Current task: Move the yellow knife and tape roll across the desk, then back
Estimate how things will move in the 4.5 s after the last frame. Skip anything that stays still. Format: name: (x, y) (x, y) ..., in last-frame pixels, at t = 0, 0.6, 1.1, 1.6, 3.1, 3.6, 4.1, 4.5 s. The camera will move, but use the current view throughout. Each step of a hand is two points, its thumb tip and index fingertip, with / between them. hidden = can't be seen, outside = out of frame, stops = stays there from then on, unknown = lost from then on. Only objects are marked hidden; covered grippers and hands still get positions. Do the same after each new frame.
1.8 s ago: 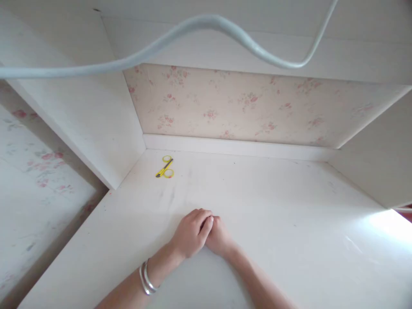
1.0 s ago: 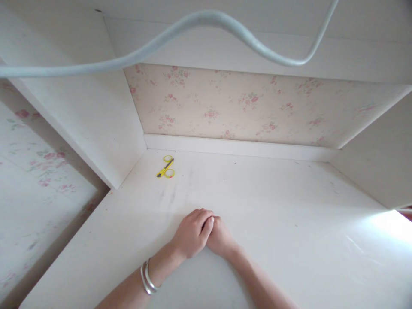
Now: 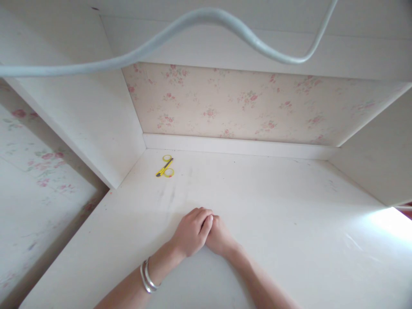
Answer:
yellow utility knife: (165, 167) (165, 167) (165, 167) (165, 167) (173, 170) (199, 213) (211, 226) (209, 233)
yellow tape roll: (167, 158) (167, 158) (167, 158) (167, 158) (171, 165) (190, 205) (201, 217) (201, 213)
yellow tape roll: (169, 173) (169, 173) (169, 173) (169, 173) (176, 177) (192, 200) (222, 240) (220, 234)
left hand: (211, 217)/(217, 217) (211, 218)/(217, 217) (211, 218)/(217, 218) (211, 218)/(217, 218) (176, 177)/(177, 173) (197, 224)/(195, 206) (213, 231)/(209, 212) (199, 224)/(202, 210)
right hand: (202, 228)/(196, 227) (202, 227)/(195, 227) (203, 227)/(196, 227) (203, 227)/(196, 227) (202, 213)/(197, 218) (206, 228)/(199, 230) (231, 240)/(220, 232) (231, 235)/(220, 229)

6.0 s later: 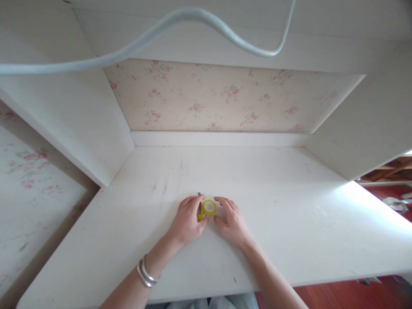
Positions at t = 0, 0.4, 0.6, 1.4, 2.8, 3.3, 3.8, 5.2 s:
yellow utility knife: (200, 211) (200, 211) (200, 211) (200, 211) (232, 211) (267, 205) (260, 208) (260, 208)
yellow tape roll: (209, 206) (209, 207) (209, 207) (209, 208) (274, 201) stops
yellow tape roll: (209, 211) (209, 212) (209, 212) (210, 212) (273, 204) stops
left hand: (206, 216)/(206, 197) (192, 210)/(196, 198) (195, 210)/(198, 200) (195, 211)/(198, 202) (234, 212)/(227, 213) (274, 212)/(265, 212) (217, 204)/(211, 218) (198, 196)/(200, 209)
right hand: (219, 217)/(214, 200) (210, 216)/(211, 198) (211, 217)/(211, 200) (209, 218)/(210, 200) (294, 202)/(298, 198) (300, 201)/(299, 196) (247, 207)/(242, 212) (195, 198)/(198, 213)

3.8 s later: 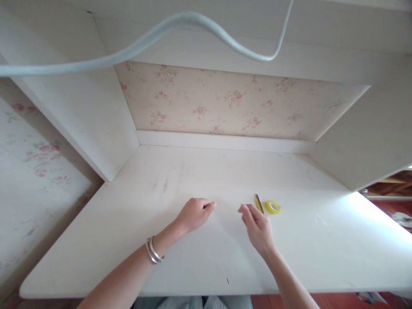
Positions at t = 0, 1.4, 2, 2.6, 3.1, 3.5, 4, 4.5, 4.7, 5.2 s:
left hand: (215, 203)/(208, 218) (197, 195)/(198, 208) stops
right hand: (244, 208)/(239, 213) (194, 197)/(196, 211) stops

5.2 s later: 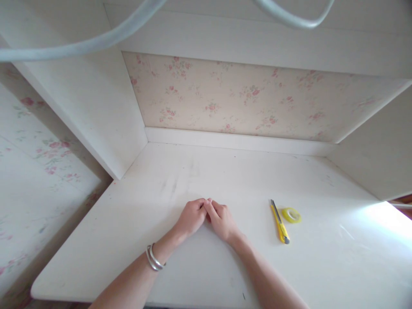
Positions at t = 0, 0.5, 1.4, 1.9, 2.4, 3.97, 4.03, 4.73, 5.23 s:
yellow utility knife: (279, 222) (279, 222) (279, 222) (279, 222) (279, 222) (249, 211) (234, 208) (181, 186) (166, 173)
yellow tape roll: (292, 214) (292, 214) (292, 214) (292, 214) (292, 214) (292, 214) (292, 214) (294, 215) (253, 205)
yellow tape roll: (291, 217) (291, 217) (291, 217) (291, 217) (291, 217) (291, 217) (291, 217) (292, 217) (251, 208)
left hand: (211, 200)/(212, 213) (211, 200)/(212, 214) (211, 201)/(212, 213) (211, 201)/(212, 214) (211, 201)/(212, 213) (219, 221)/(220, 213) (218, 220)/(220, 209) (176, 196)/(188, 189) (162, 183)/(171, 172)
right hand: (207, 202)/(207, 217) (207, 203)/(208, 217) (207, 203)/(209, 217) (207, 203)/(208, 216) (208, 203)/(208, 217) (241, 216)/(238, 212) (231, 213)/(227, 207) (286, 212)/(291, 200) (249, 208)/(252, 196)

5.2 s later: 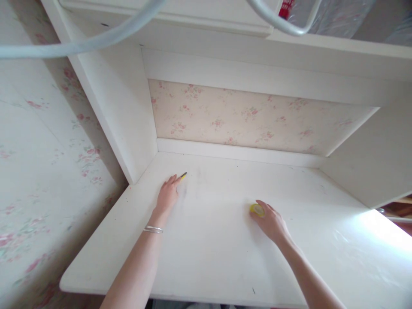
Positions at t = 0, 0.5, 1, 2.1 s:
yellow tape roll: (257, 209) (206, 201) (205, 200) (183, 171)
yellow tape roll: (256, 212) (205, 206) (202, 205) (179, 189)
left hand: (176, 187)/(183, 178) (209, 207)/(211, 195) (203, 205)/(207, 192) (181, 174)/(181, 173)
right hand: (254, 212)/(256, 201) (208, 212)/(208, 191) (220, 206)/(220, 190) (217, 205)/(215, 194)

